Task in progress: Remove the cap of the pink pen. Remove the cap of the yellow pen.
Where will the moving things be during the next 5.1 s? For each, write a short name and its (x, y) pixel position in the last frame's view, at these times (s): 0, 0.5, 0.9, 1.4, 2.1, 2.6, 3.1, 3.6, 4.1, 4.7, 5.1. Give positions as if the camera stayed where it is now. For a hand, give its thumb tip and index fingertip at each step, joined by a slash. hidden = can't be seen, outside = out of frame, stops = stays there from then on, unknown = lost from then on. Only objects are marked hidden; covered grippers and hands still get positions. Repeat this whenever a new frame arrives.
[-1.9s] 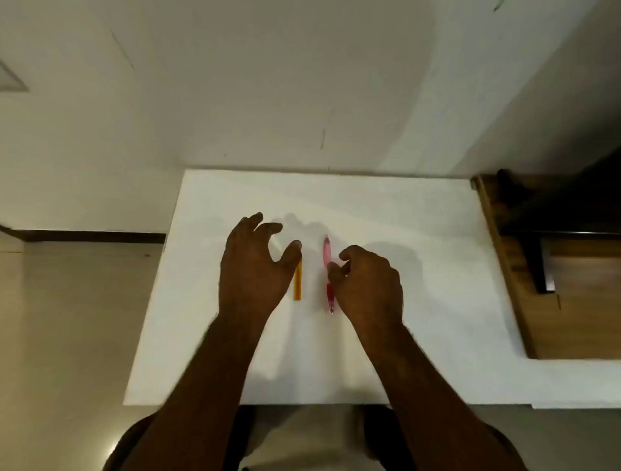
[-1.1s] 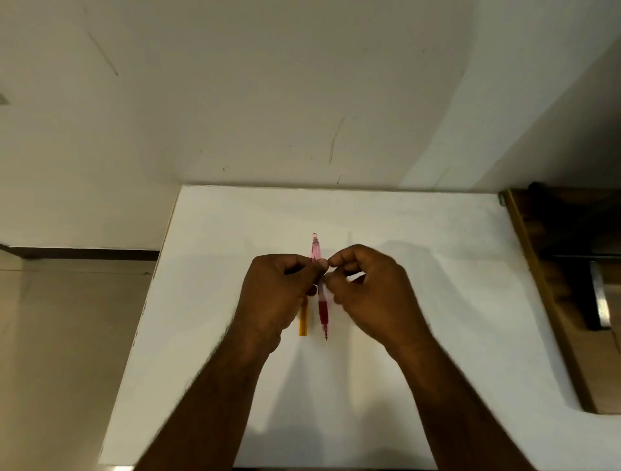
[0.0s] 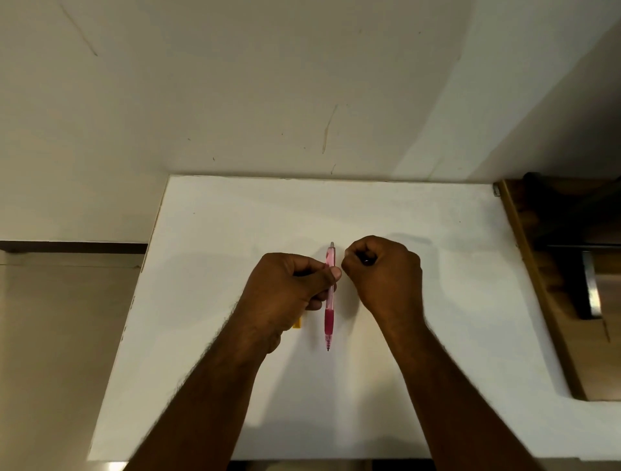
yellow lead refill case: (298, 322) (298, 322) (298, 322) (298, 322) (298, 322) (298, 322) (298, 322) (298, 322) (302, 279) (291, 269) (285, 265)
orange lead case cap: hidden hidden hidden hidden hidden hidden hidden (298, 278) (313, 268) (324, 271) (301, 304)
small grey pencil eraser: (332, 244) (327, 243) (329, 247) (335, 251) (363, 257) hidden hidden hidden hidden hidden (363, 267)
left hand: (337, 267)/(336, 278) (333, 265)/(331, 277) (334, 269)/(333, 281) (338, 274)/(334, 285) (339, 275)/(336, 289) (333, 269)/(331, 283) (330, 268)/(330, 274) (311, 278)/(285, 287) (313, 279)/(296, 278) (310, 272)/(294, 273) (307, 267)/(293, 267)
right hand: (349, 252)/(348, 255) (351, 258)/(351, 257) (352, 260)/(353, 256) (340, 245)/(334, 250) (368, 253)/(373, 267) (340, 275)/(346, 276) (331, 301)/(335, 291) (339, 301)/(344, 294) (334, 254)/(341, 259) (328, 265)/(329, 258) (303, 290)/(303, 293)

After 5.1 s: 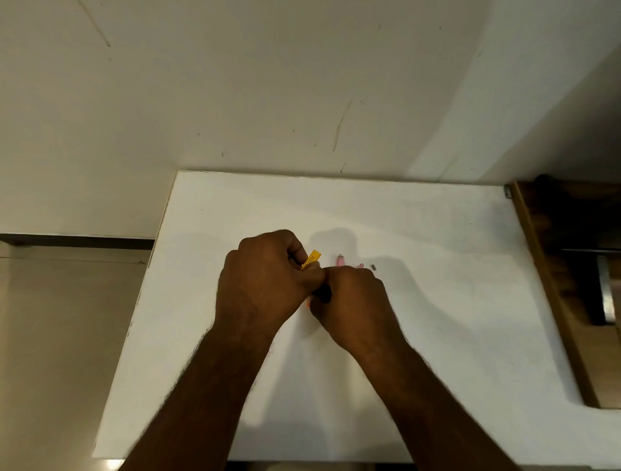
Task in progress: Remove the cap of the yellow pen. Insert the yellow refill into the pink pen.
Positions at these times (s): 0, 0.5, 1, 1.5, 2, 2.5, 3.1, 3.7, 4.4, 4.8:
pink mechanical pencil: (341, 261) (341, 261) (341, 261) (341, 261) (341, 261) (341, 261) (341, 261) (341, 261) (347, 294) (339, 265)
yellow lead refill case: (306, 263) (313, 264) (311, 261) (311, 263) (316, 263) (306, 268) hidden hidden (301, 275) hidden
thin pencil lead: hidden hidden hidden hidden hidden (356, 242) (347, 249) (339, 245) (378, 228) (387, 220)
left hand: (317, 266)/(302, 266) (333, 268)/(318, 262) (327, 268)/(320, 257) (322, 267)/(321, 256) (320, 270)/(323, 257) (311, 270)/(314, 258) (326, 266)/(315, 247) (330, 246)/(331, 248) (362, 295)/(333, 303) (346, 270)/(330, 278)
right hand: (311, 289)/(310, 292) (337, 255)/(328, 246) (331, 265)/(322, 255) (338, 255)/(330, 247) (342, 243)/(337, 231) (376, 230)/(377, 214) (367, 237)/(366, 221) (349, 236)/(342, 244) (387, 219)/(384, 228) (400, 211)/(389, 216)

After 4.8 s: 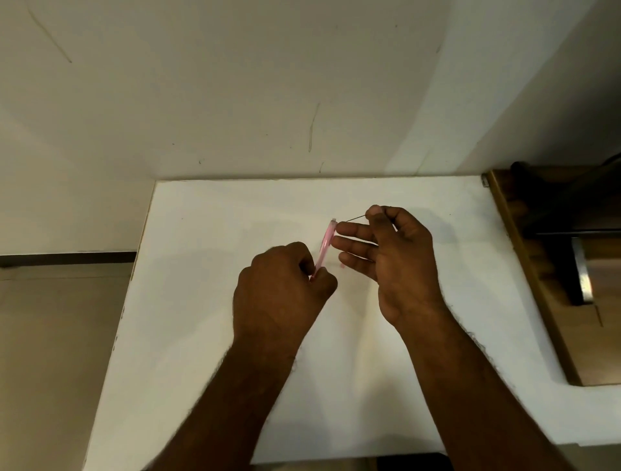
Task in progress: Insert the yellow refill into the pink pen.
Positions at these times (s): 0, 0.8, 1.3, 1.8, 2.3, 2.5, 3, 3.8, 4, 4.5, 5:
small pink pencil cap: (342, 265) (342, 265) (342, 265) (342, 265) (342, 265) (342, 265) (342, 265) (347, 241) (348, 235) (352, 217) (346, 219)
small grey pencil eraser: (356, 264) (356, 264) (356, 264) (356, 264) (349, 239) (346, 227) (342, 226) (337, 223) (338, 222) stops
right hand: (374, 207)/(364, 212) (366, 204)/(358, 213) (346, 216)/(342, 225) (363, 257)/(362, 253) (354, 253)/(359, 255) (360, 224)/(357, 221) (351, 224)/(346, 221) (338, 261)/(339, 249) (340, 259)/(340, 256) (359, 220)/(360, 209) (363, 223)/(350, 215)

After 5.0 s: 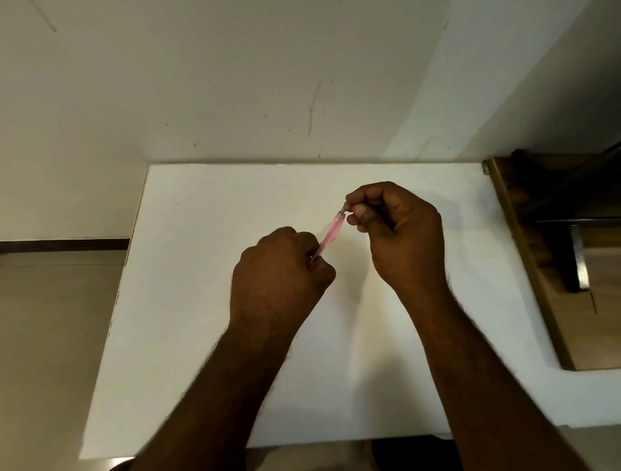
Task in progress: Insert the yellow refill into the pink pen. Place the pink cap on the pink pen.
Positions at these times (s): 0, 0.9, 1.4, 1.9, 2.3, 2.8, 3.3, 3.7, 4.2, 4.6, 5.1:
pink mechanical pencil: (318, 252) (327, 241) (347, 260) (348, 272) stops
yellow lead refill case: hidden hidden (285, 264) (285, 264) (285, 264) (280, 267) (289, 260) (301, 244) (299, 242) (297, 249) (296, 260)
orange lead case cap: hidden hidden (295, 290) (295, 290) (295, 290) (293, 291) (324, 238) (325, 225) (325, 223) (323, 234) (308, 248)
small pink pencil cap: (347, 204) (340, 195) (342, 213) (337, 229) stops
left hand: (316, 262)/(305, 269) (326, 257)/(321, 265) (286, 236)/(290, 236) (278, 242)/(279, 238) (271, 239)/(272, 237) (275, 253)/(274, 246) (288, 265)/(284, 263) (308, 249)/(305, 244) (309, 244)/(306, 240) (308, 249)/(304, 244) (302, 263)/(293, 264)
right hand: (365, 209)/(352, 201) (345, 219)/(343, 178) (334, 235)/(347, 225) (333, 245)/(345, 238) (286, 282)/(298, 272) (295, 281)/(299, 283) (326, 239)/(328, 234) (330, 227)/(332, 219) (329, 226)/(332, 217) (330, 234)/(328, 228) (343, 238)/(345, 230)

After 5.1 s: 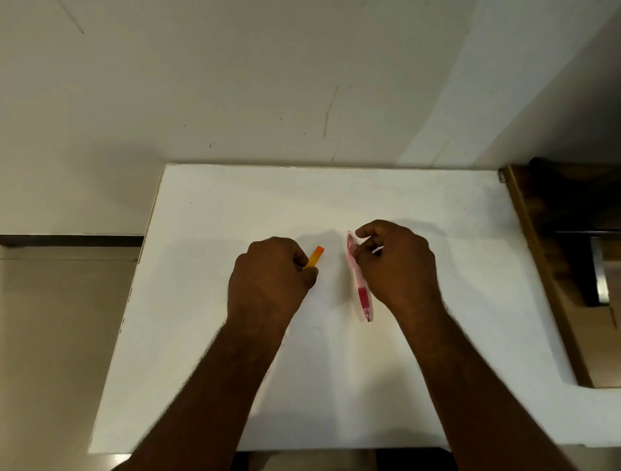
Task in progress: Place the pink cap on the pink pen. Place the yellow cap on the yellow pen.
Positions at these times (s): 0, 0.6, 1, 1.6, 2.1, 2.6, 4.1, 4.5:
pink mechanical pencil: (359, 277) (361, 236) (389, 221) (388, 226) stops
yellow lead refill case: (310, 263) (308, 282) stops
orange lead case cap: (319, 251) (302, 250) stops
small pink pencil cap: (348, 234) (373, 187) (423, 180) (420, 190) (416, 189) (422, 188) (426, 193) (428, 194)
left hand: (313, 266)/(304, 266) (318, 260)/(293, 267) (312, 229)/(299, 227) (317, 232)/(307, 225) (320, 233)/(311, 227) (319, 234)/(312, 229) stops
right hand: (355, 242)/(357, 234) (362, 216)/(355, 210) (429, 179)/(382, 208) (415, 186)/(393, 220) (413, 186)/(388, 218) (422, 184)/(393, 218) (424, 186)/(397, 221) (426, 187)/(397, 221)

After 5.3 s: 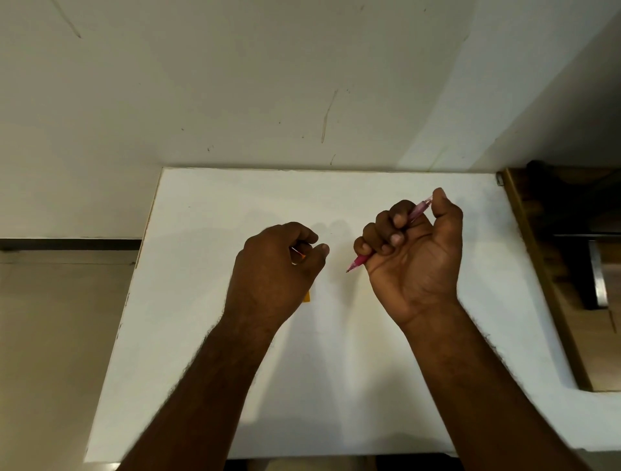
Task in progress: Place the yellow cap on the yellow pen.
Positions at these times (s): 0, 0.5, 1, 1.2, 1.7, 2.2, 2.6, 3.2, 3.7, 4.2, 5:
pink mechanical pencil: (389, 234) (388, 236) (390, 235) (389, 236) (390, 233) (387, 237) (392, 236) (404, 236) (403, 235) (401, 227) (346, 278)
small pink pencil cap: (429, 200) (426, 202) (429, 200) (427, 203) (431, 197) (428, 204) (438, 203) (452, 217) (452, 215) (448, 194) (343, 233)
left hand: (323, 242)/(315, 239) (324, 242)/(315, 238) (324, 242)/(316, 238) (322, 233)/(319, 233) (302, 218)/(310, 212) (300, 219)/(308, 215) (310, 237)/(312, 225) (334, 261)/(318, 230) (340, 257)/(322, 230) (315, 259)/(308, 243) (301, 276)/(303, 256)
right hand: (429, 193)/(398, 227) (425, 193)/(398, 225) (428, 192)/(396, 225) (425, 196)/(397, 227) (430, 193)/(398, 228) (424, 197)/(399, 230) (434, 197)/(408, 227) (449, 207)/(432, 230) (450, 208)/(432, 230) (441, 204)/(411, 205) (337, 254)/(348, 248)

